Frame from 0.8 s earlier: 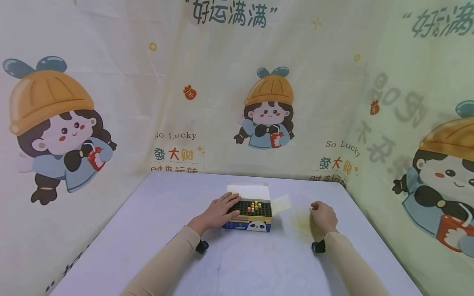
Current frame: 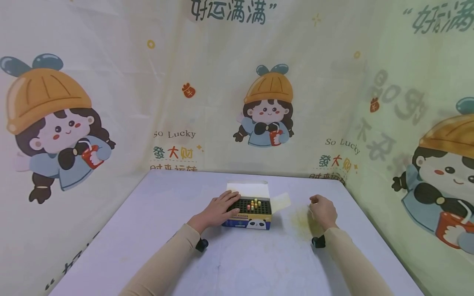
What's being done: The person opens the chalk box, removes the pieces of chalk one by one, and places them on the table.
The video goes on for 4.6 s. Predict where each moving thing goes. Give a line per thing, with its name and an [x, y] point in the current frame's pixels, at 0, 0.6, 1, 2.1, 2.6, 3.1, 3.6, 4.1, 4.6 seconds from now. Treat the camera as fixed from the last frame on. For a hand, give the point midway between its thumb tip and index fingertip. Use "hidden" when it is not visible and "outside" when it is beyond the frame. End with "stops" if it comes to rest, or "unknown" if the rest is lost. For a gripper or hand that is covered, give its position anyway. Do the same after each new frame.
right hand: [314, 204] [297, 184] [281, 181] [254, 203] [256, 204] [259, 205] [258, 202] [257, 200] [257, 195]

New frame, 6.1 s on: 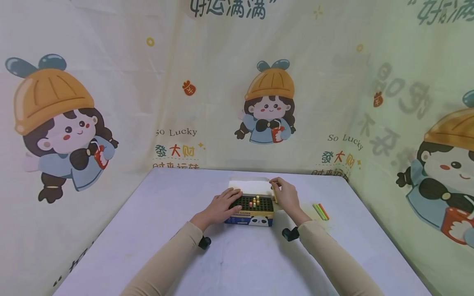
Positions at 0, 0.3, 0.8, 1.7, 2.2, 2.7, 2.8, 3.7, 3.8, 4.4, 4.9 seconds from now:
yellow chalk stick: [276, 195] [279, 196] [288, 201] [295, 207] [302, 207] hidden hidden hidden hidden [315, 213] [315, 213]
right hand: [272, 184] [275, 186] [285, 189] [296, 208] [304, 209] [308, 209] [310, 209] [309, 206] [307, 204] [283, 184] [259, 189]

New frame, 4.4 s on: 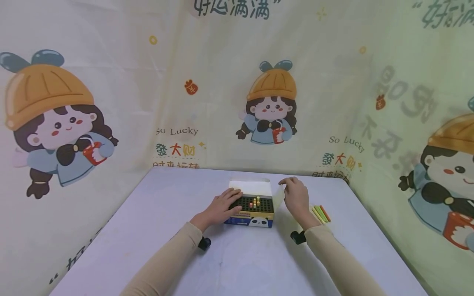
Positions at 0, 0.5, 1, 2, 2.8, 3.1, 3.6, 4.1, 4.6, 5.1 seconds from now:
orange chalk stick: [255, 205] [255, 205] [255, 205] [254, 202] [254, 199] [255, 196] [262, 192] [272, 195] [279, 196] [288, 197]
right hand: [285, 186] [261, 190] [254, 204] [254, 205] [253, 196] [255, 189] [258, 186] [265, 186] [274, 185] [284, 185]

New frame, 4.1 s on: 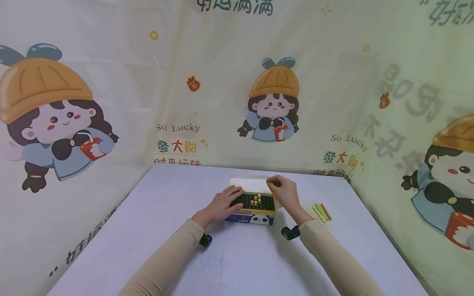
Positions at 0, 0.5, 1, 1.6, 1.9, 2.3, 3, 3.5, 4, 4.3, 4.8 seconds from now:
orange chalk stick: [273, 192] [281, 193] [289, 195] [296, 197] [299, 200] [302, 207] [299, 207] [302, 208] hidden hidden hidden
right hand: [267, 183] [275, 183] [285, 183] [293, 188] [296, 192] [299, 199] [301, 207] [305, 208] [309, 209] stops

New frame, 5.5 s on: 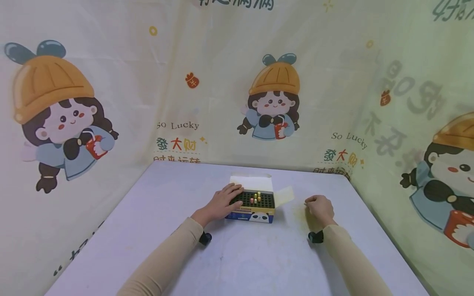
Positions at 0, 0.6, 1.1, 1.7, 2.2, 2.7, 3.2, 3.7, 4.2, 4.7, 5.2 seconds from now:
golden yellow chalk stick: [259, 199] [259, 199] [259, 199] [259, 199] [259, 199] [259, 198] [259, 196] [259, 194] [263, 193] [266, 194] [277, 190]
right hand: [309, 206] [296, 178] [261, 189] [257, 199] [258, 200] [258, 200] [258, 197] [258, 191] [263, 184] [264, 185] [277, 183]

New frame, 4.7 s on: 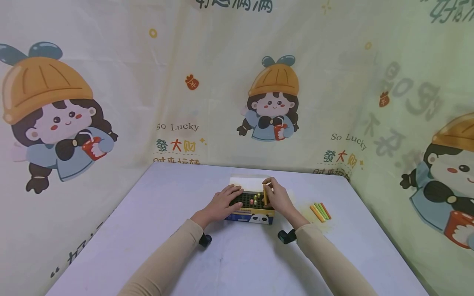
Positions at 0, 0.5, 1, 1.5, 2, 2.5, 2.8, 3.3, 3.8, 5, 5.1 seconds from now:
golden yellow chalk stick: [265, 195] [277, 191] [291, 191] [303, 198] [308, 204] [309, 206] [310, 207] [310, 207] hidden [315, 212] [315, 212]
right hand: [263, 186] [276, 184] [292, 184] [304, 191] [308, 200] [309, 205] [310, 207] [311, 209] [308, 202] [254, 204] [254, 204]

